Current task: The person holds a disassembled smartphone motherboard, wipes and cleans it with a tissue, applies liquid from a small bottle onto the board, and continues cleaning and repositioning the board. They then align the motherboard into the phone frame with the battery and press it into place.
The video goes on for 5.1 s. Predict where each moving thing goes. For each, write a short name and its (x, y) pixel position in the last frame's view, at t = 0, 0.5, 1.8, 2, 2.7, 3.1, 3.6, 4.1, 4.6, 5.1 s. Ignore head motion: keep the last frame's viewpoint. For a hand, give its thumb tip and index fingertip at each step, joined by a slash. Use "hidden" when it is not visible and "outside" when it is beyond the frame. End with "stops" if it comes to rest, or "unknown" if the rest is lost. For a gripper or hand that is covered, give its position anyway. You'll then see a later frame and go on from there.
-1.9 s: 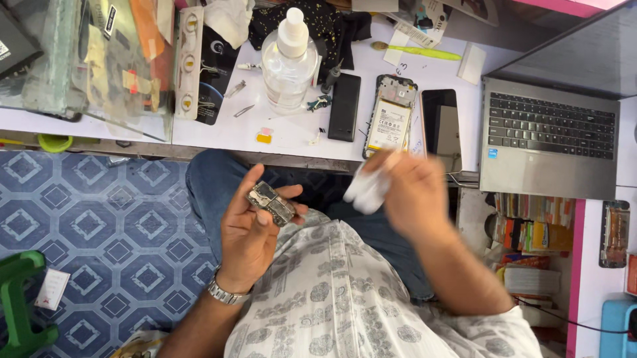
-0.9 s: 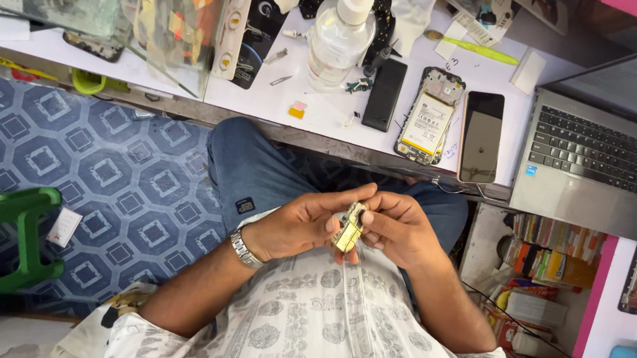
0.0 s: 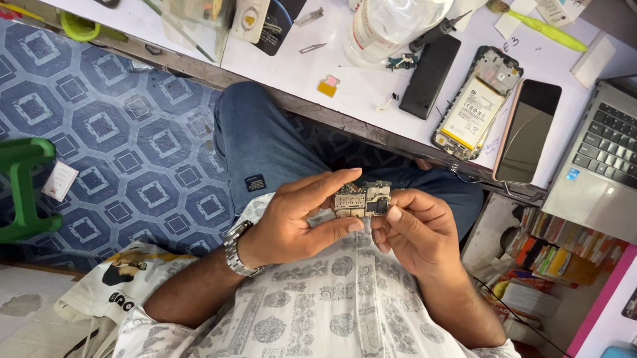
small phone motherboard: (362, 199) (329, 184) (349, 188) (357, 190) (376, 201) (375, 206) (376, 215) (382, 217) (383, 221) (393, 226)
small yellow and pink card: (328, 86) (328, 86) (393, 207) (396, 205) (387, 209) (383, 212) (382, 223) stops
left hand: (356, 230)/(359, 170) (323, 214)/(317, 160) (340, 220)/(336, 162) (350, 219)/(349, 163) (366, 229)/(373, 177) (364, 232)/(375, 181) (372, 231)/(376, 183) (374, 230)/(382, 196) (376, 232)/(382, 197) (383, 239)/(384, 200)
right hand: (398, 211)/(388, 208) (368, 160)/(366, 153) (406, 208)/(404, 201) (411, 211)/(410, 199) (402, 212)/(404, 204) (401, 211)/(402, 205) (402, 227)/(407, 213) (399, 230)/(398, 227) (399, 230)/(396, 227) (406, 234)/(409, 213)

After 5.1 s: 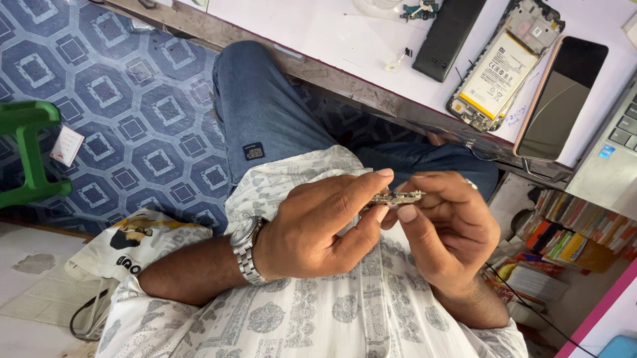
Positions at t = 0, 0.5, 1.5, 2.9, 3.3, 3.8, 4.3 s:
small phone motherboard: (394, 199) (381, 187) (387, 194) (384, 190) (412, 229) (435, 280) (434, 278)
small yellow and pink card: (388, 200) (390, 199) hidden (392, 200) (424, 229) hidden hidden
left hand: (381, 214)/(384, 168) (376, 202)/(382, 153) (375, 204)/(381, 165) (382, 198)/(396, 163) (413, 270)/(418, 205) (424, 283)/(430, 278) (422, 290)/(427, 285)
right hand: (409, 209)/(414, 186) (391, 209)/(420, 192) (403, 203)/(400, 196) (407, 201)/(418, 203) (439, 217)/(447, 221) (428, 280)/(451, 264) (420, 277)/(446, 269)

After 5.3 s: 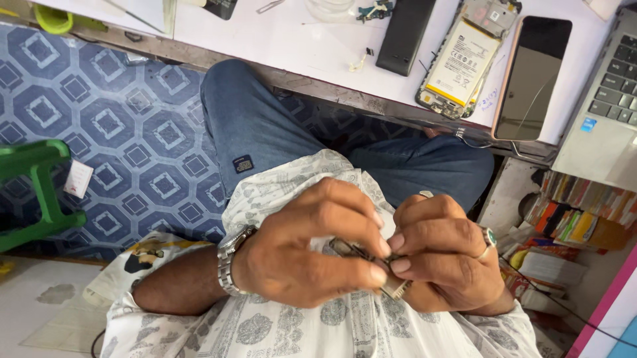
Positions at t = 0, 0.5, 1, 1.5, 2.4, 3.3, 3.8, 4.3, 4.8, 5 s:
small phone motherboard: (376, 265) (389, 256) (389, 270) (383, 218) (319, 157) (341, 195) (374, 191) (428, 183) (377, 175) (378, 175)
phone frame with white Mi battery: (468, 57) (468, 57) (468, 57) (468, 57) (468, 57) (457, 125) (366, 192) (364, 199) (365, 207) (365, 207)
left hand: (378, 290)/(377, 272) (377, 275)/(379, 269) (372, 278)/(372, 257) (356, 223)/(361, 202) (307, 168)/(314, 159) (329, 202)/(337, 186) (359, 199)/(372, 187) (358, 216)/(356, 147) (355, 221)/(357, 152) (356, 221)/(357, 152)
right hand: (374, 275)/(404, 263) (380, 268)/(397, 258) (390, 256)/(397, 244) (386, 217)/(390, 200) (445, 46)/outside (482, 121)/(498, 93) (422, 195)/(423, 161) (443, 192)/(446, 178) (407, 185)/(410, 167) (407, 182)/(410, 168)

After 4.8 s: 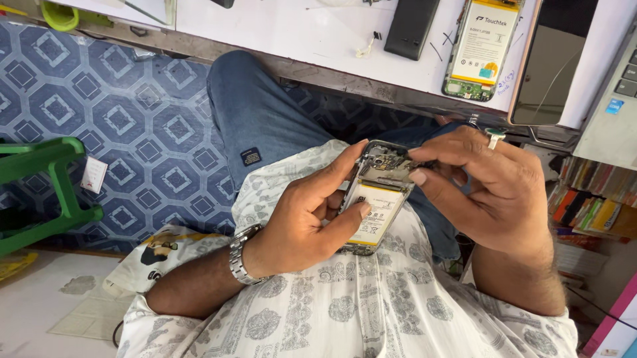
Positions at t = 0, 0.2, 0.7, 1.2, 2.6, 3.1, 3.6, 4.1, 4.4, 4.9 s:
small phone motherboard: (386, 165) (388, 165) (399, 165) (399, 174) (385, 172) (383, 172) (381, 174) stops
left hand: (364, 213)/(364, 141) (365, 212)/(365, 142) (368, 206)/(370, 143) (373, 189)/(380, 174) (358, 187)/(362, 164) (360, 191)/(366, 167) (358, 188)/(361, 179) (358, 191)/(364, 174) stops
right hand: (418, 174)/(421, 156) (417, 171)/(420, 156) (410, 172)/(432, 142) (420, 184)/(415, 165) (424, 178)/(432, 168) (426, 169)/(433, 166) (418, 169)/(427, 169) (408, 167)/(418, 164) (403, 165)/(421, 150) (409, 177)/(407, 169)

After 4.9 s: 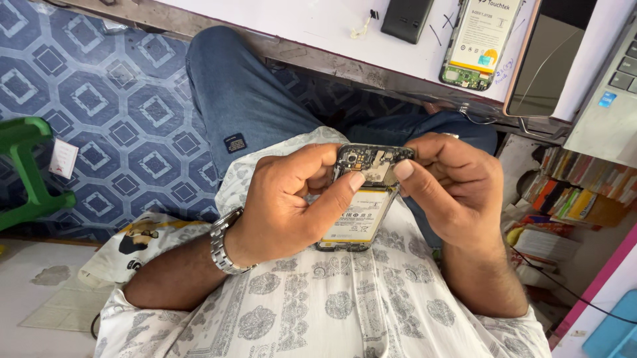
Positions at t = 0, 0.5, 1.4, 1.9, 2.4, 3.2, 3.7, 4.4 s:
small phone motherboard: (374, 165) (379, 163) (377, 167) (377, 166) (373, 160) (370, 150) (371, 161) (380, 174)
phone frame with white Mi battery: (362, 199) (366, 197) (367, 198) (367, 194) (365, 190) (362, 185) (364, 191) (375, 196)
left hand: (356, 181)/(362, 164) (362, 176)/(365, 163) (364, 187)/(360, 153) (364, 190)/(357, 153) (364, 183)/(357, 149) (357, 172)/(357, 133) (359, 186)/(354, 140) (366, 201)/(359, 151)
right hand: (406, 170)/(404, 162) (404, 172)/(403, 163) (398, 195)/(396, 173) (392, 188)/(392, 173) (386, 180)/(385, 162) (387, 179)/(382, 159) (408, 183)/(401, 166) (411, 190)/(408, 176)

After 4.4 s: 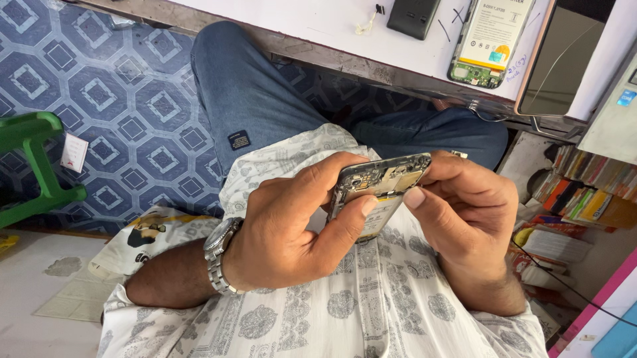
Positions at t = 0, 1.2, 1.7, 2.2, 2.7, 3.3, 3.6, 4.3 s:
small phone motherboard: (382, 178) (383, 170) (387, 174) (400, 189) (403, 191) (407, 193) (407, 184) (411, 184)
phone frame with white Mi battery: (376, 200) (375, 200) (380, 203) (389, 208) (392, 209) (394, 207) (399, 200) (403, 200)
left hand: (367, 206)/(360, 155) (365, 198)/(359, 146) (371, 203)/(364, 151) (378, 219)/(369, 165) (378, 223)/(372, 167) (386, 221)/(378, 169) (392, 213)/(386, 160) (396, 215)/(395, 159)
right hand: (415, 193)/(411, 179) (423, 187)/(422, 174) (433, 181)/(429, 178) (440, 192)/(439, 177) (438, 196)/(440, 181) (436, 202)/(436, 191) (441, 195)/(439, 177) (445, 195)/(446, 174)

